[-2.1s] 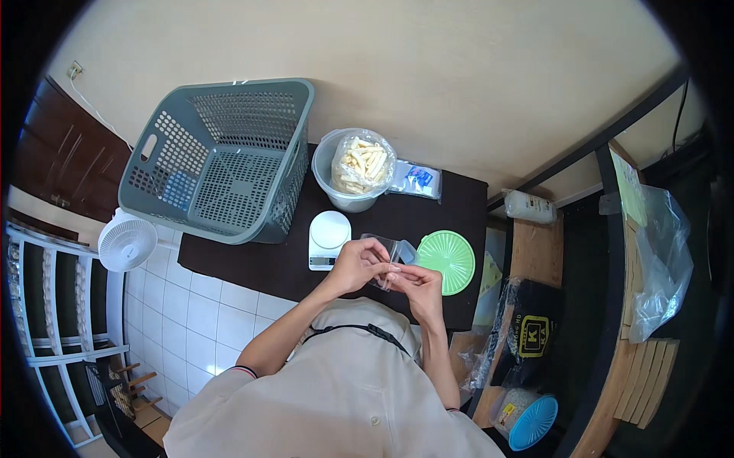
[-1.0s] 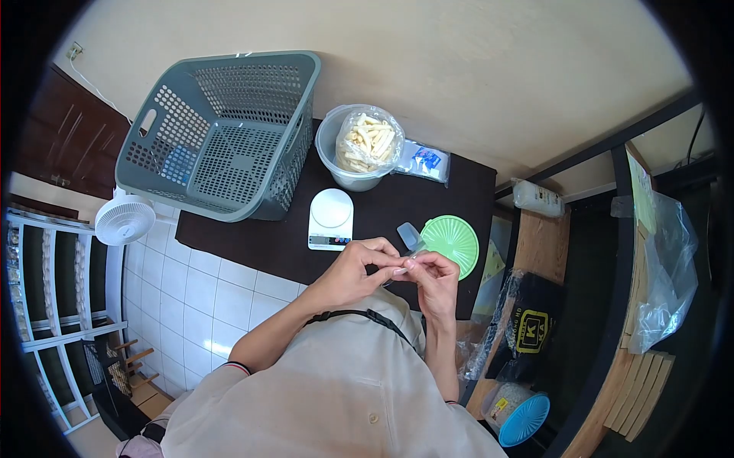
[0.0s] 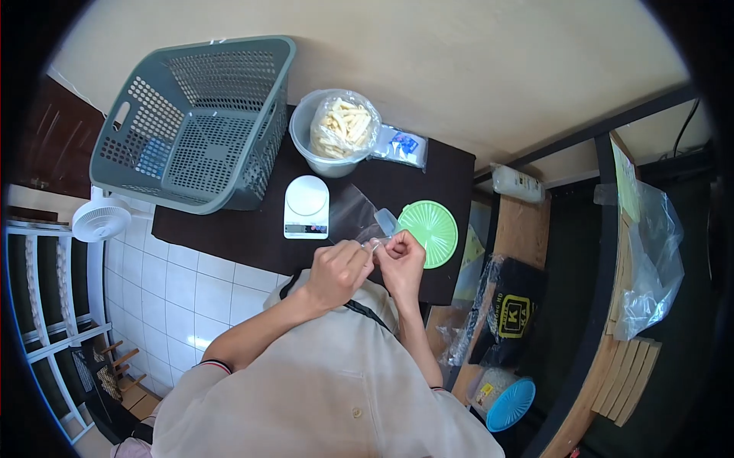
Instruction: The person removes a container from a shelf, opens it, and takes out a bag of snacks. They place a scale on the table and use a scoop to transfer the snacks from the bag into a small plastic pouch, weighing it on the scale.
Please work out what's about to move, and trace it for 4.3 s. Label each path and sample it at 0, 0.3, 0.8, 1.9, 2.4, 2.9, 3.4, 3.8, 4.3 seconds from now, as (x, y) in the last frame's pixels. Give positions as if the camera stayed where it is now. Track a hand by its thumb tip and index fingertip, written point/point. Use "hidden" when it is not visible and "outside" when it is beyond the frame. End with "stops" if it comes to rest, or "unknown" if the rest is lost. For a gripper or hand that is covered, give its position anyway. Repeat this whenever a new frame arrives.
small clear plastic pouch: (357, 215) (364, 212) (355, 218) (362, 245) (349, 232) (345, 233) (372, 247) (372, 248) (352, 234)
translucent plastic scoop: (387, 222) (387, 222) (387, 222) (387, 222) (389, 224) (388, 225) (380, 247) (377, 248) (385, 231)
left hand: (367, 255)/(365, 252) (359, 245)/(359, 239) (372, 281)/(372, 256) (365, 256)/(369, 232) (375, 249)/(359, 226) (359, 254)/(345, 224) (375, 255)/(373, 235) (377, 251)/(372, 236) (364, 247)/(358, 225)
right hand: (376, 244)/(386, 248) (368, 251)/(373, 246) (371, 246)/(375, 229) (359, 254)/(359, 248) (395, 238)/(404, 227) (405, 237)/(407, 229) (393, 248)/(392, 235) (387, 249)/(387, 240) (418, 231)/(430, 208)

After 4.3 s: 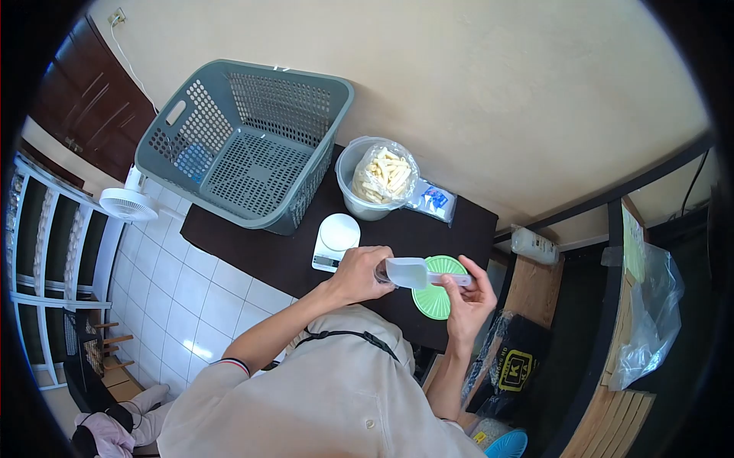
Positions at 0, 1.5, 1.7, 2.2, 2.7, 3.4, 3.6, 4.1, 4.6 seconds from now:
small clear plastic pouch: (383, 273) (367, 219) (370, 223) (387, 250) (350, 215) (391, 183) (375, 182) (377, 210) (391, 230)
translucent plastic scoop: (415, 274) (410, 184) (409, 186) (417, 186) (409, 189) (411, 191) (415, 190) (431, 205) (421, 229)
round plastic tub with bag of snacks: (376, 177) (388, 162) (393, 163) (396, 183) (395, 184) stops
small bunch of pale snack sticks: hidden hidden hidden hidden hidden hidden hidden (419, 201) (403, 229)
left hand: (392, 286)/(390, 265) (385, 212)/(379, 207) (381, 205)/(376, 204) (393, 225)/(396, 226) (370, 220)/(362, 212) (403, 199)/(396, 188) (394, 198)/(384, 182) (393, 237)/(375, 207) (403, 256)/(391, 218)
right hand: (443, 277)/(456, 258) (442, 181)/(443, 179) (443, 179)/(443, 179) (448, 188)/(448, 189) (432, 190)/(433, 195) (432, 194)/(432, 196) (438, 199)/(437, 199) (463, 216)/(460, 214) (451, 227)/(450, 221)

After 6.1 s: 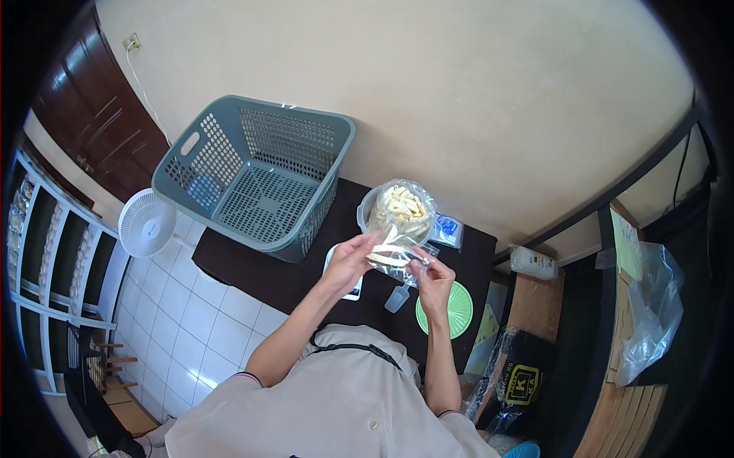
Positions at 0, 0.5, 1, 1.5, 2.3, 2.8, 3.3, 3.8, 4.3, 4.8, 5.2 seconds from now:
small clear plastic pouch: (397, 255) (395, 260) (394, 267) (383, 277) (364, 246) (355, 251) (359, 234) (385, 246) (391, 253) (374, 278) (364, 268)
small bunch of pale snack sticks: (388, 254) (381, 259) (379, 264) (367, 270) (348, 235) (346, 242) (350, 225) (371, 230) (374, 238) (364, 280) (349, 271)
short pale snack stick: hidden hidden hidden hidden hidden (409, 208) (396, 246) (394, 238) (389, 241) (366, 269) (352, 262)
left hand: (372, 239)/(378, 231) (371, 238)/(380, 235) (370, 240)/(388, 236) (371, 249)/(378, 243) (365, 230)/(375, 222) (327, 223)/(363, 229) (328, 210)/(369, 205) (370, 224)/(402, 221) (375, 238)/(390, 235) (358, 257)/(364, 256) (347, 249)/(350, 248)
right hand: (413, 262)/(414, 249) (396, 277)/(397, 263) (387, 278)/(392, 267) (380, 279)/(378, 264) (362, 255)/(369, 235) (409, 213)/(414, 207) (401, 252)/(406, 243) (402, 251)/(409, 241) (396, 261)/(399, 248) (387, 282)/(376, 271) (412, 215)/(416, 207)

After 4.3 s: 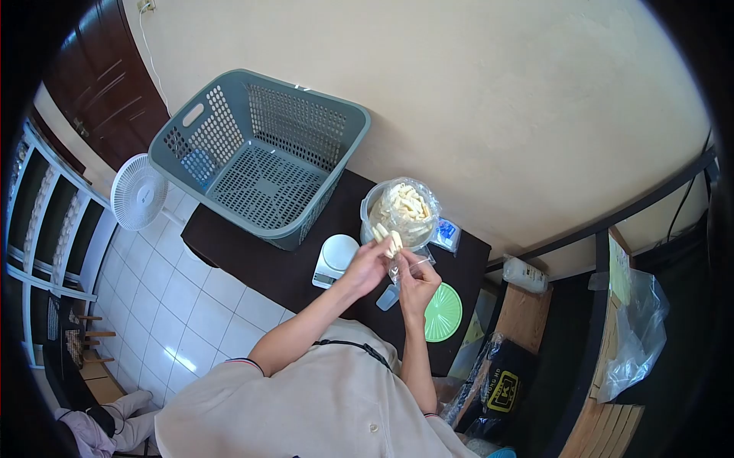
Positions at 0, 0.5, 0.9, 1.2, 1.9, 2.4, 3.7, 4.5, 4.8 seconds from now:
small clear plastic pouch: (397, 252) (376, 276) (364, 264) (366, 260) (389, 268) (394, 271) (403, 279) (397, 288) (392, 289)
small bunch of pale snack sticks: (381, 235) (364, 276) (349, 265) (350, 260) (372, 267) (370, 257) (388, 280) hidden hidden
short pale snack stick: (396, 240) (368, 266) (353, 256) (354, 251) (378, 258) hidden hidden hidden hidden
curved pale snack stick: hidden hidden hidden (409, 202) (410, 261) (396, 268) (401, 266) (400, 280) (388, 282)
left hand: (382, 235)/(396, 234) (361, 253)/(366, 252) (349, 243)/(352, 242) (349, 238)/(352, 237) (373, 242)/(377, 243) (382, 253)/(386, 245) (386, 258)/(395, 259) (392, 267)/(396, 273) (393, 277)/(397, 276)
right hand: (401, 261)/(405, 248) (389, 281)/(380, 269) (419, 215)/(424, 208) (407, 206)/(410, 195) (415, 273)/(426, 268) (411, 273)/(419, 269) (410, 284)/(417, 272) (406, 299)/(412, 287) (400, 301)/(398, 287)

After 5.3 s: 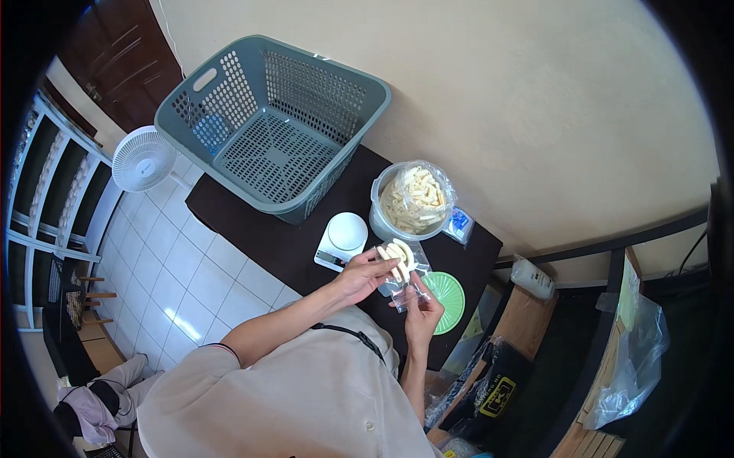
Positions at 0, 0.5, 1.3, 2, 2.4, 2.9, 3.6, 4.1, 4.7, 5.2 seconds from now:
small clear plastic pouch: (404, 271) (393, 264) (362, 260) (380, 241) (394, 251) (393, 253) (405, 263) (400, 261) (355, 257) (366, 242)
curved pale snack stick: (407, 252) (393, 249) (355, 246) (372, 224) (387, 234) hidden hidden hidden hidden hidden
pale snack stick: hidden hidden (428, 194) (429, 252) (417, 256) (406, 244) (415, 247) (402, 243) hidden hidden
left hand: (391, 261)/(395, 245) (386, 242)/(394, 243) (354, 231)/(360, 230) (366, 209)/(375, 210) (380, 218)/(391, 219) (387, 225)/(399, 227) (396, 235)/(408, 233) (395, 238)/(407, 234) (352, 236)/(355, 233) (357, 223)/(364, 222)
right hand: (411, 286)/(412, 273) (403, 284)/(397, 272) (431, 198)/(434, 185) (435, 266)/(446, 257) (420, 273)/(430, 266) (409, 264)/(418, 253) (422, 266)/(435, 257) (415, 260)/(428, 246) (430, 215)/(434, 203) (434, 205)/(439, 198)

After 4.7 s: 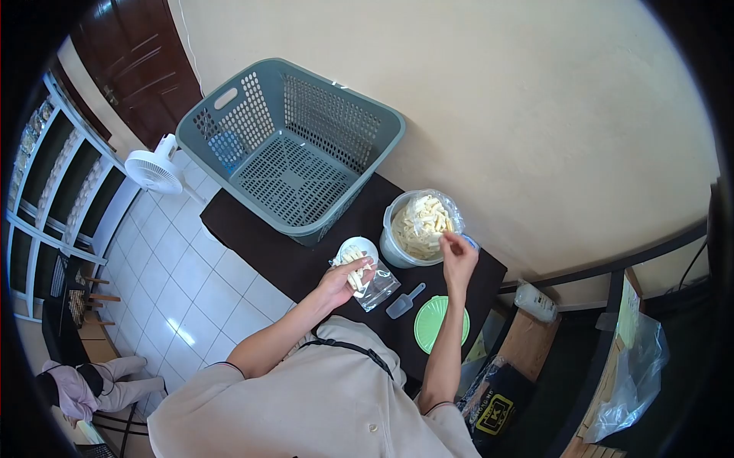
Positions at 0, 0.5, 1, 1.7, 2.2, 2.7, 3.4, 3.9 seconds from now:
small clear plastic pouch: (367, 279) (378, 266) (407, 271) (406, 279) (410, 283) (413, 286) (375, 268) (382, 251)
pale snack stick: hidden (441, 225) (432, 300) (420, 279) (418, 273) (416, 265) hidden hidden
left hand: (365, 259)/(368, 257) (371, 247)/(377, 247) (400, 250)/(405, 248) (400, 258)/(408, 255) (407, 265)/(412, 261) (410, 273)/(417, 267) (368, 254)/(374, 252) (369, 238)/(378, 234)
right hand: (439, 242)/(443, 231) (443, 233)/(448, 225) (435, 316)/(445, 307) (425, 295)/(432, 288) (424, 289)/(434, 301) (423, 284)/(440, 280) (449, 230)/(449, 226) (438, 237)/(442, 232)

